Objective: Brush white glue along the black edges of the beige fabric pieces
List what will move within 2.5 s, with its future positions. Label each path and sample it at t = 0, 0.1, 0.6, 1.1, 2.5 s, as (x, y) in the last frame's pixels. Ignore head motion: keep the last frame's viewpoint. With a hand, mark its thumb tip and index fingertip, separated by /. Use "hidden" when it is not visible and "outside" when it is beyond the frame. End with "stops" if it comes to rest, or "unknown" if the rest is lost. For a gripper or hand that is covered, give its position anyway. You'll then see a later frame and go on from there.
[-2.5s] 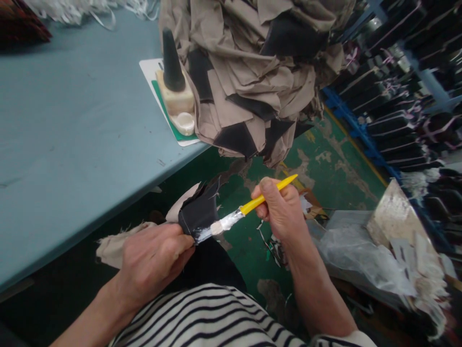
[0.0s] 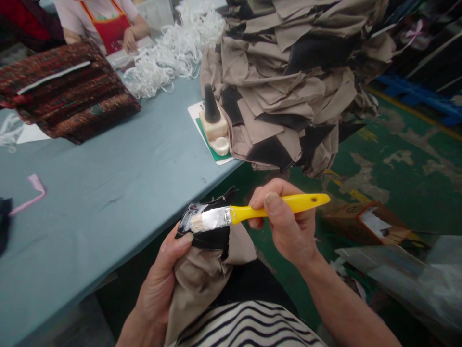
yellow-handled glue brush: (256, 210) (246, 205) (248, 199) (249, 193) (244, 188)
beige fabric piece with black edge: (206, 265) (203, 263) (198, 261) (196, 259) (200, 250)
left hand: (196, 234)/(199, 211) (197, 234)/(198, 211) (191, 229)/(196, 203) (190, 229)/(195, 206) (202, 224)/(195, 229)
right hand: (263, 190)/(252, 209) (251, 184)/(244, 202) (258, 177)/(250, 199) (269, 173)/(256, 192) (251, 169)/(246, 187)

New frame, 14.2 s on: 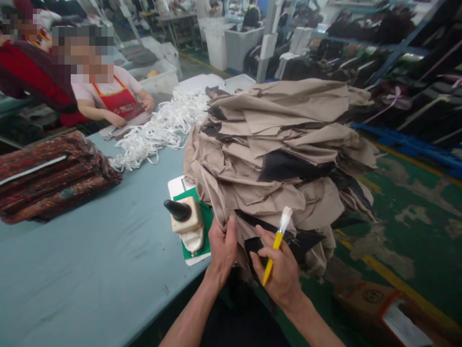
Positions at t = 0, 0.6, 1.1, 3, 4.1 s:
yellow-handled glue brush: (276, 246) (297, 259) (335, 264) hidden outside
beige fabric piece with black edge: (230, 217) (231, 220) (263, 222) hidden hidden
left hand: (233, 216)/(235, 221) (229, 195)/(232, 217) (218, 122)/(218, 133) unknown
right hand: (256, 250)/(258, 255) (251, 266)/(272, 266) (296, 275)/(305, 270) unknown

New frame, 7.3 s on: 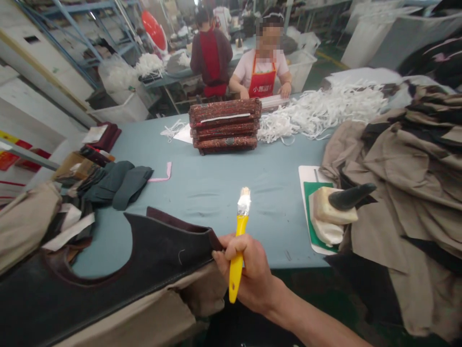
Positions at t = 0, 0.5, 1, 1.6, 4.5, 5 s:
yellow-handled glue brush: (240, 241) (256, 219) (260, 217) (256, 214) (243, 208) (262, 179)
beige fabric piece with black edge: (115, 294) (140, 283) (154, 271) (177, 247) (153, 238) (190, 226)
right hand: (218, 252)/(227, 261) (238, 226)/(249, 230) (242, 216)/(257, 221) (239, 211)/(254, 213) (225, 209)/(244, 220) (250, 176)/(258, 185)

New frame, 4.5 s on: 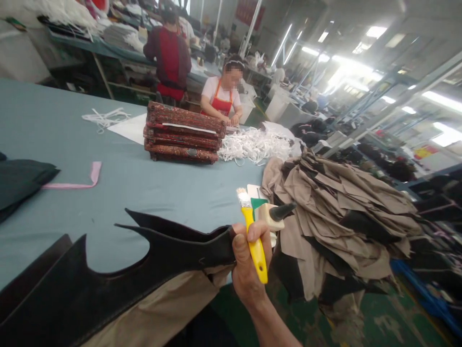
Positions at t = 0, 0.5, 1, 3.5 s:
yellow-handled glue brush: (252, 232) (242, 200) (219, 200) hidden
beige fabric piece with black edge: (130, 294) (167, 260) (134, 263) hidden
right hand: (238, 236)/(247, 243) (233, 196)/(236, 205) (210, 200)/(214, 204) unknown

